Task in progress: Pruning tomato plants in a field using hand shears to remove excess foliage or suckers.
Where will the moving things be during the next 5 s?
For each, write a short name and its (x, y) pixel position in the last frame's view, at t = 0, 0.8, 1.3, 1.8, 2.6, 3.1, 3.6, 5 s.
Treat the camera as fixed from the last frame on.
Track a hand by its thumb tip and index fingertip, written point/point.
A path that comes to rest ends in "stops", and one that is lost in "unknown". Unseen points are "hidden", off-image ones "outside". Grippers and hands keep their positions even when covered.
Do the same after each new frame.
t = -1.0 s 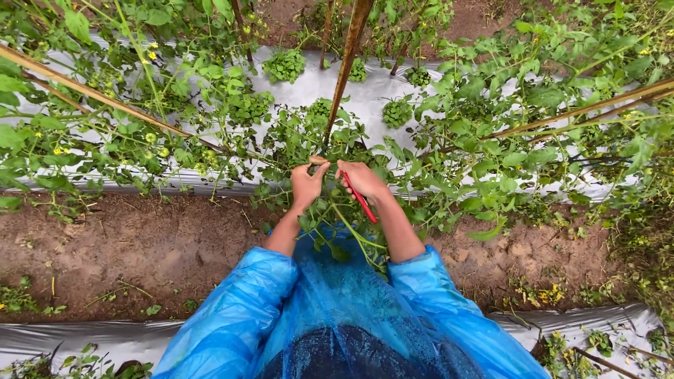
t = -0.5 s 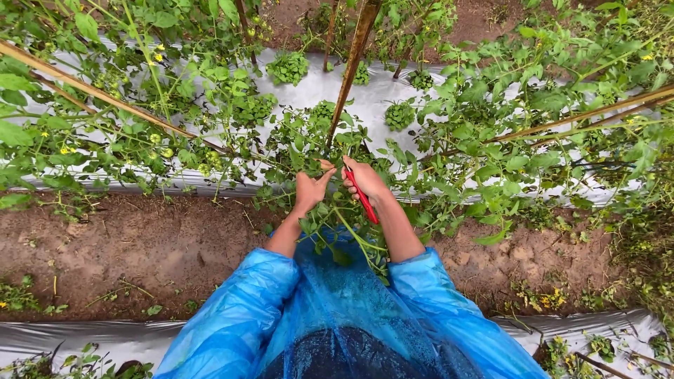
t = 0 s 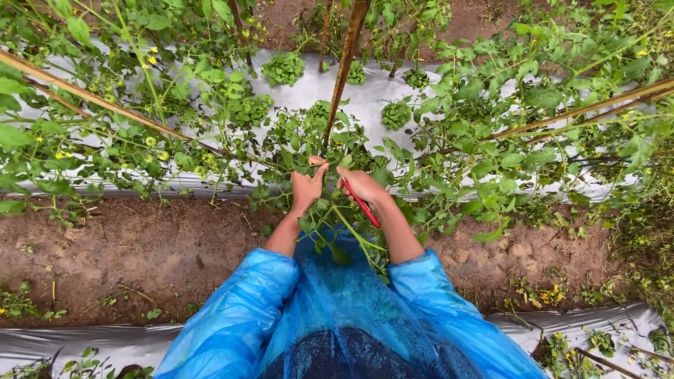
left hand: (325, 162)/(324, 162) (327, 176)/(323, 173) (331, 162)/(332, 166) (332, 175)/(334, 176) (332, 169)/(327, 159) (334, 176)/(330, 160) (334, 179)/(336, 166) (300, 162)/(294, 167)
right hand: (337, 166)/(339, 188) (338, 165)/(340, 188) (347, 164)/(345, 187) (353, 171)/(348, 179) (346, 166)/(342, 177) (343, 169)/(343, 182) (341, 179)/(345, 192) (347, 166)/(350, 171)

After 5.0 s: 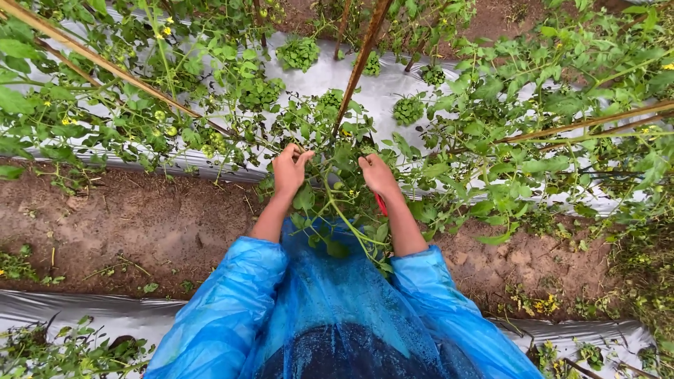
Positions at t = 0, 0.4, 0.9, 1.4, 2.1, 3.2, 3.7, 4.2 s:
red-handled pruning shears: (378, 197) hidden hidden hidden hidden (329, 176) (340, 183) hidden
left hand: (312, 151)/(306, 156) (318, 151)/(308, 158) (314, 153)/(304, 161) (308, 154)/(299, 161) (309, 153)/(303, 154) (312, 162)/(307, 167) (321, 164)/(312, 156) (282, 138)/(284, 143)
right hand: (360, 159)/(361, 165) (327, 165)/(335, 175) (321, 163)/(326, 183) (320, 168)/(328, 189) (316, 173)/(320, 184) (321, 180)/(327, 180) (333, 186)/(333, 188) (356, 156)/(354, 155)

